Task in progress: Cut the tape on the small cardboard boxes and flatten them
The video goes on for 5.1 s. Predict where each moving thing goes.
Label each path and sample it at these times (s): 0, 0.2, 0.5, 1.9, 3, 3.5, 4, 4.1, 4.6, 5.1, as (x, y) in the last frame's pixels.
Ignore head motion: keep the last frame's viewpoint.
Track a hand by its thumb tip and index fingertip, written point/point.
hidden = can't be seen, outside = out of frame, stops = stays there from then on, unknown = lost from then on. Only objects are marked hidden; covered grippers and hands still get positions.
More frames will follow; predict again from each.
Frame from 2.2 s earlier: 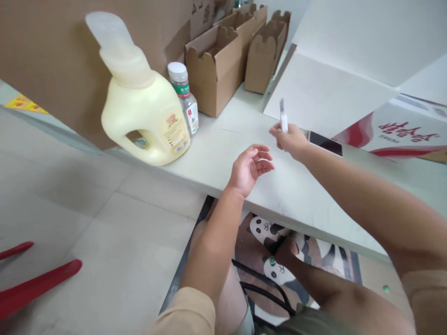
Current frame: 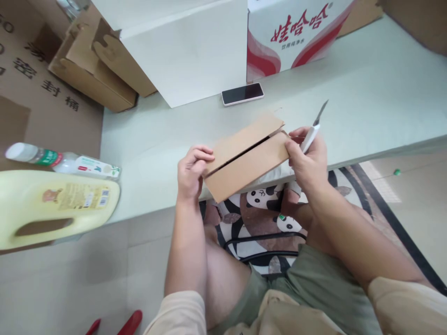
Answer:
white utility knife: (312, 131) (308, 132) (306, 133) (328, 133) (300, 185) (301, 188) (339, 171) (313, 151) (293, 148) (287, 147)
small brown cardboard box: (246, 158) (246, 158) (252, 156) (260, 137) (254, 133) (257, 132) (249, 132) (246, 130) (242, 129) (238, 129)
left hand: (206, 161)/(211, 163) (215, 167)/(223, 163) (245, 197)/(241, 153) (239, 176)/(244, 152) (249, 172)/(248, 149) (249, 172)/(249, 150) (229, 167)/(230, 147) (219, 161)/(219, 147) (206, 156)/(198, 151) (205, 155)/(198, 151)
right hand: (285, 142)/(289, 138) (283, 142)/(285, 140) (282, 141)/(283, 138) (306, 136)/(293, 138) (276, 166)/(266, 158) (275, 168)/(266, 164) (308, 147)/(302, 138) (295, 144)/(293, 135) (269, 155)/(278, 136) (265, 154)/(275, 137)

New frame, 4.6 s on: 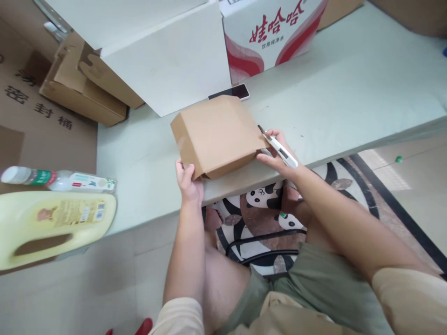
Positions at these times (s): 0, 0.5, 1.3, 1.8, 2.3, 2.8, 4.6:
white utility knife: (279, 148) (273, 147) (275, 153) (316, 149) (329, 142) (310, 141) hidden
small brown cardboard box: (218, 136) (215, 136) (219, 137) (232, 159) (241, 167) (220, 133) (257, 164)
left hand: (192, 164)/(186, 159) (191, 163)/(186, 159) (188, 161)/(183, 161) (201, 166)/(194, 161) (202, 171)/(197, 166) (185, 161)/(179, 151) (211, 174)/(207, 163)
right hand: (255, 157)/(263, 137) (251, 156)/(261, 138) (249, 155)/(267, 140) (287, 134)/(295, 137) (297, 129)/(307, 132) (289, 129)/(293, 130) unknown

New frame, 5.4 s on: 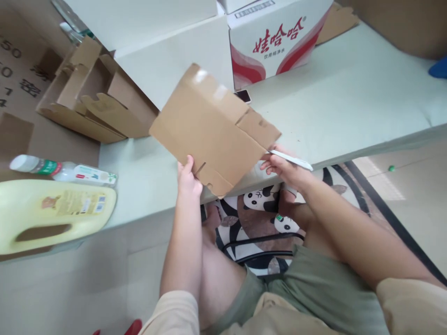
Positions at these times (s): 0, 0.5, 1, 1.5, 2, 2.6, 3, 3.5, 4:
white utility knife: (288, 158) outside (321, 115) (294, 136) (137, 118) (213, 137) (246, 150) (283, 164) (302, 164)
small brown cardboard box: (213, 130) (408, 69) (328, 24) hidden hidden hidden hidden hidden hidden
small brown cardboard box: (126, 107) (126, 107) (126, 107) (126, 107) (126, 107) (193, 133) (250, 150) (229, 159) (233, 164)
left hand: (192, 152)/(187, 151) (226, 149)/(226, 151) (219, 147)/(219, 150) (199, 155)/(202, 160) (168, 160)/(174, 163) (123, 175)/(126, 172) (178, 156)/(182, 144) (195, 144)/(192, 148) (196, 148)/(199, 141)
right hand: (269, 154)/(266, 153) (412, 122)/(438, 135) (311, 108)/(314, 106) (289, 135)/(289, 132) (140, 120)/(133, 118) (187, 129)/(205, 120) unknown

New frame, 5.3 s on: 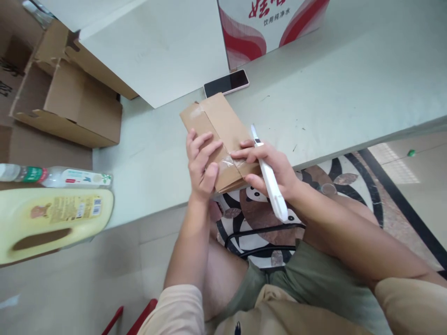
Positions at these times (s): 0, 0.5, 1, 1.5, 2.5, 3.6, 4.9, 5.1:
white utility knife: (269, 177) (296, 189) (270, 197) (336, 208) (270, 157) (303, 135) (314, 190) (309, 183)
small brown cardboard box: (220, 140) (220, 140) (220, 139) (224, 140) (223, 133) (235, 138) (248, 107) (245, 108)
left hand: (211, 166)/(217, 145) (208, 165)/(220, 147) (211, 165)/(223, 146) (210, 166)/(219, 148) (181, 155)/(190, 148) (202, 163)/(191, 145) (246, 162)/(219, 135) (249, 161)/(215, 133)
right hand: (242, 182)/(245, 168) (252, 176)/(242, 170) (236, 171)/(237, 169) (312, 193)/(272, 178) (246, 166)/(257, 144) (277, 132)/(287, 130) (275, 188)/(275, 162) (268, 172)/(275, 157)

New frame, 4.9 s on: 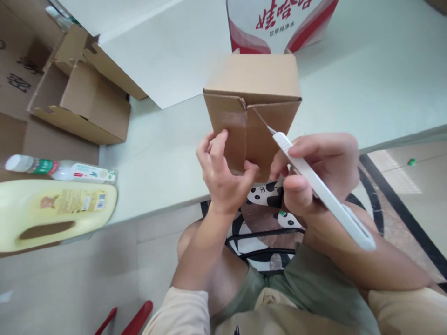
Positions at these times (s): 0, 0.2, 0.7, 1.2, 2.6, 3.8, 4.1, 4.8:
white utility knife: (314, 181) (310, 174) (278, 184) (276, 179) (273, 140) (296, 134) (303, 123) (291, 129)
small brown cardboard box: (253, 110) (249, 110) (246, 111) (263, 100) (220, 139) (223, 152) (224, 156) (222, 134)
left hand: (250, 161)/(226, 133) (252, 160)/(222, 132) (248, 162)/(217, 137) (233, 159)/(210, 136) (173, 151)/(188, 152) unknown
right hand: (279, 179)/(279, 158) (272, 165)/(279, 151) (254, 170)/(251, 170) (254, 166)/(253, 159) (258, 160)/(253, 137) (276, 138)/(281, 148) (283, 127)/(290, 141) (287, 142)/(294, 116)

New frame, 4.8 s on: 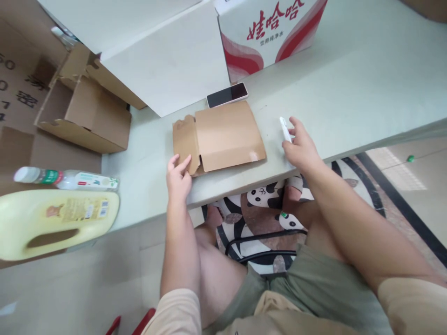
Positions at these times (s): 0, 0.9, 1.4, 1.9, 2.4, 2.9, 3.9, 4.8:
white utility knife: (286, 132) (277, 140) (272, 145) (272, 145) (235, 144) (86, 138) hidden (317, 148)
small brown cardboard box: (220, 139) (235, 142) outside outside stops
small brown cardboard box: (85, 115) (85, 115) (85, 115) (85, 115) (85, 115) (85, 115) (242, 151) (230, 156)
left hand: (190, 173)/(190, 157) (182, 169)/(176, 155) (181, 160)/(185, 158) (178, 159)/(182, 159) (153, 174)/(160, 174) (123, 186)/(131, 184) (137, 185)/(182, 161) (196, 158)/(201, 147)
right hand: (282, 144)/(287, 119) (269, 142)/(266, 143) outside (286, 112)/(299, 121) (247, 149)/(247, 147) (105, 144)/(104, 140) unknown

